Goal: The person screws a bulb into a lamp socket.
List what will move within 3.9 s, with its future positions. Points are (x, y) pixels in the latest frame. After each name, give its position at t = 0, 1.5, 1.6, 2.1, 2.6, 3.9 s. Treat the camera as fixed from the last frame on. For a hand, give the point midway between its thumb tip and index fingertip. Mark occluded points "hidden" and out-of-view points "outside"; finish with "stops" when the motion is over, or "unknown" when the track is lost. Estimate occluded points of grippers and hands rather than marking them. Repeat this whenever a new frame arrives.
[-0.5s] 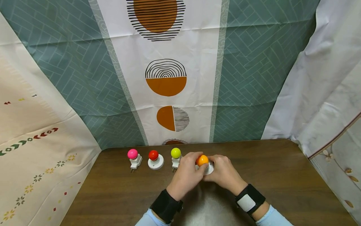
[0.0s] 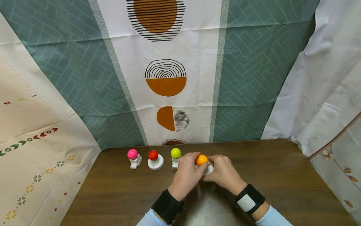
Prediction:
orange light bulb: (202, 161) (209, 156) (209, 157) (206, 165) (205, 165) (110, 148)
round white lamp socket: (207, 168) (208, 165) (208, 166) (206, 174) (204, 174) (117, 152)
left hand: (205, 162) (199, 164) (200, 165) (206, 172) (204, 172) (117, 155)
right hand: (201, 171) (204, 167) (204, 168) (202, 174) (200, 174) (214, 163)

